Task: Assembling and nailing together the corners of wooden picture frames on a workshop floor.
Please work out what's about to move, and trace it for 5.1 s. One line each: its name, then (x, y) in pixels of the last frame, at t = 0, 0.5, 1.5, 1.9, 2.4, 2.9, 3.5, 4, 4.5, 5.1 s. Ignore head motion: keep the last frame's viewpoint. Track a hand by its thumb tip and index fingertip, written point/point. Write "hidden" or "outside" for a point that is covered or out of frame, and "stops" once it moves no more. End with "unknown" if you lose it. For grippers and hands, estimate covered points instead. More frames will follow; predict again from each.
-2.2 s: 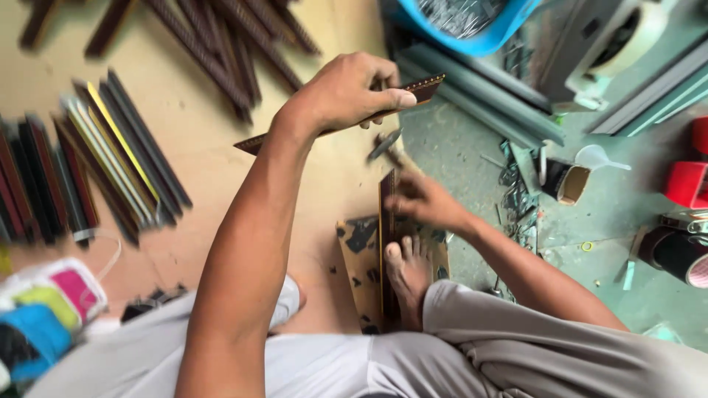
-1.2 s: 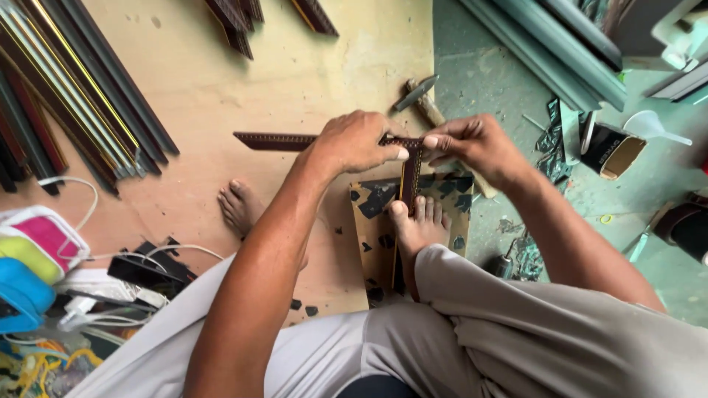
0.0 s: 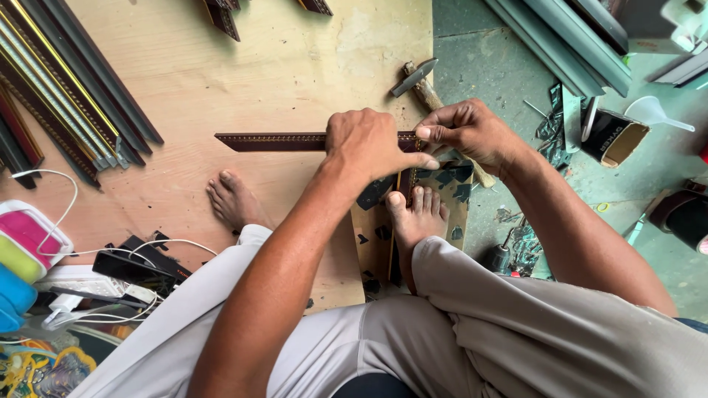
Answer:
wooden-handled hammer: (430, 101) (430, 101) (430, 101) (430, 101) (430, 101) (430, 101) (430, 101) (430, 101) (430, 101) (440, 116)
small steel nail: hidden hidden hidden hidden hidden hidden (418, 120) (412, 137) (414, 134) (416, 131)
left hand: (433, 172)/(375, 150) (427, 152)/(381, 148) (427, 148)/(382, 153) (429, 151)/(385, 153) (426, 151)/(382, 157) (423, 150)/(384, 156) (427, 153)/(382, 163) (431, 164)/(386, 161) (438, 164)/(384, 162) (426, 149)/(388, 158)
right hand: (421, 132)/(414, 137) (422, 126)/(418, 135) (395, 197)/(422, 188) (394, 202)/(418, 195) (473, 27)/(476, 37) (458, 81)/(458, 82) (428, 102)/(418, 107) (404, 126)/(414, 127) (412, 132)/(392, 94) (452, 146)/(471, 124)

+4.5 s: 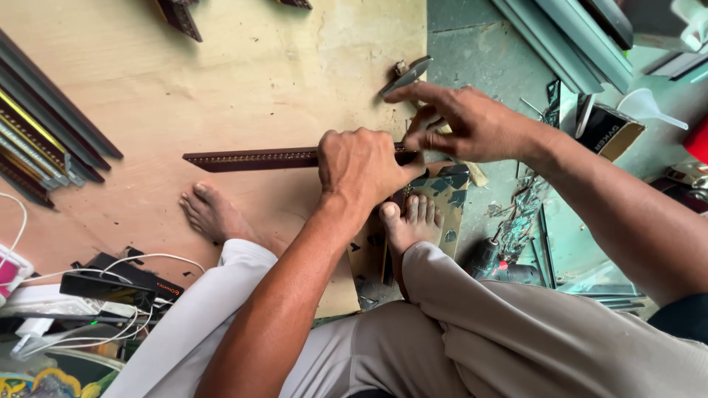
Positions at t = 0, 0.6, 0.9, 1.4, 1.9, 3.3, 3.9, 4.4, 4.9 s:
wooden-handled hammer: (434, 117) (431, 113) (501, 7) outside (438, 83) (452, 104) (469, 97) (478, 99) (497, 59)
brown gold-trimmed frame molding: (302, 158) (301, 159) (299, 155) (298, 153) (304, 157) (307, 155) (303, 158) (303, 160) (295, 189)
left hand: (436, 172)/(378, 168) (424, 156)/(383, 164) (423, 150)/(380, 166) (427, 156)/(380, 164) (427, 155)/(384, 167) (426, 156)/(387, 163) (435, 162)/(389, 163) (445, 162)/(395, 161) (425, 172)/(385, 176)
right hand: (411, 142)/(388, 98) (448, 146)/(469, 123) (536, 76)/(537, 73) (519, 110)/(497, 81) (465, 115)/(468, 93) (476, 120)/(478, 87) (524, 121)/(507, 88) (540, 123)/(519, 94) (540, 112)/(544, 113)

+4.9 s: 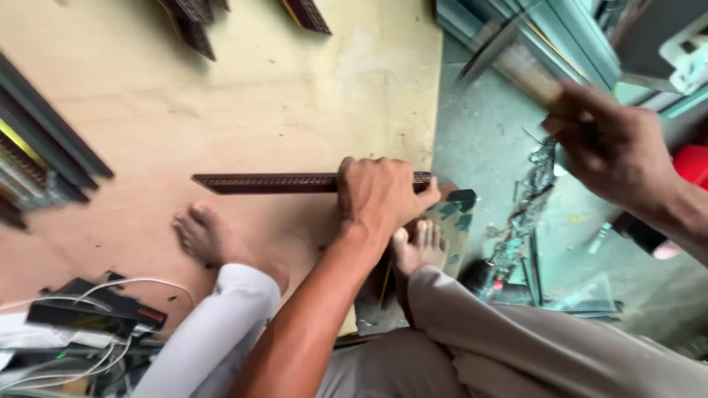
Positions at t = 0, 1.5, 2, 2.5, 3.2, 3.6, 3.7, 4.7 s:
wooden-handled hammer: (529, 75) (481, 155) stops
brown gold-trimmed frame molding: hidden hidden outside (339, 34) (525, 135) (501, 94) (461, 76) (328, 153)
brown gold-trimmed frame molding: hidden (550, 91) (545, 104) (413, 221) (417, 234) (418, 228) (423, 240) (415, 235)
left hand: (444, 178)/(402, 179) (116, 81)/(43, 63) (81, 30)/(50, 37) outside (694, 57)/(609, 67) (603, 95)/(581, 51) (536, 80)/(502, 79) (427, 175)/(422, 155)
right hand: (560, 130)/(562, 132) (559, 143)/(591, 119) (562, 168)/(584, 162) (475, 192)/(463, 199) (450, 222)/(435, 205) (462, 186)/(465, 187) (451, 180)/(453, 154) (447, 158)/(435, 157)

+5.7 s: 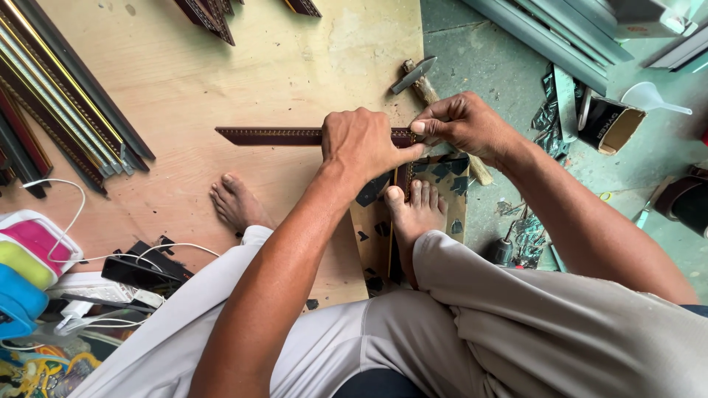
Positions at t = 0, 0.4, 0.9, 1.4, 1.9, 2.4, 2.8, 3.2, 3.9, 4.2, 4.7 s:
small steel nail: hidden hidden hidden hidden hidden hidden hidden hidden (411, 114) (406, 125) (405, 127)
left hand: (421, 152)/(373, 147) (420, 150)/(375, 147) (421, 144)/(373, 147) (419, 142)/(375, 147) (419, 143)/(377, 149) (420, 144)/(380, 151) (424, 138)/(378, 151) (424, 140)/(375, 155) (420, 149)/(378, 154) (423, 150)/(379, 154) (424, 155)/(379, 156)
right hand: (415, 128)/(412, 132) (412, 127)/(411, 132) (396, 177)/(409, 171) (393, 193)/(416, 184) (393, 195)/(418, 186) unknown

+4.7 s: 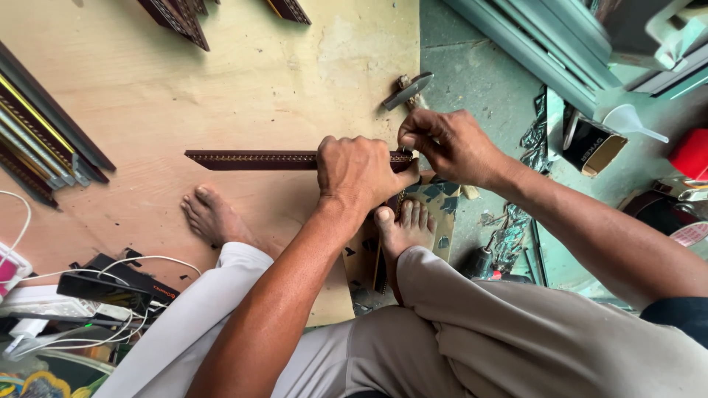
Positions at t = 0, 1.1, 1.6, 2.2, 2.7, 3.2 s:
wooden-handled hammer: (420, 108) (420, 108) (420, 108) (464, 67) (415, 111) (440, 113)
thin metal rod: hidden (465, 144) (505, 86) stops
left hand: (422, 177)/(374, 174) (419, 162)/(374, 171) (418, 162)/(372, 175) (414, 161)/(371, 172) (415, 173)/(375, 173) (419, 165)/(380, 162)
right hand: (402, 142)/(408, 139) (478, 143)/(476, 135) (468, 128)/(485, 116) (516, 112)/(510, 100) (505, 145)/(489, 113) (509, 139)/(497, 110)

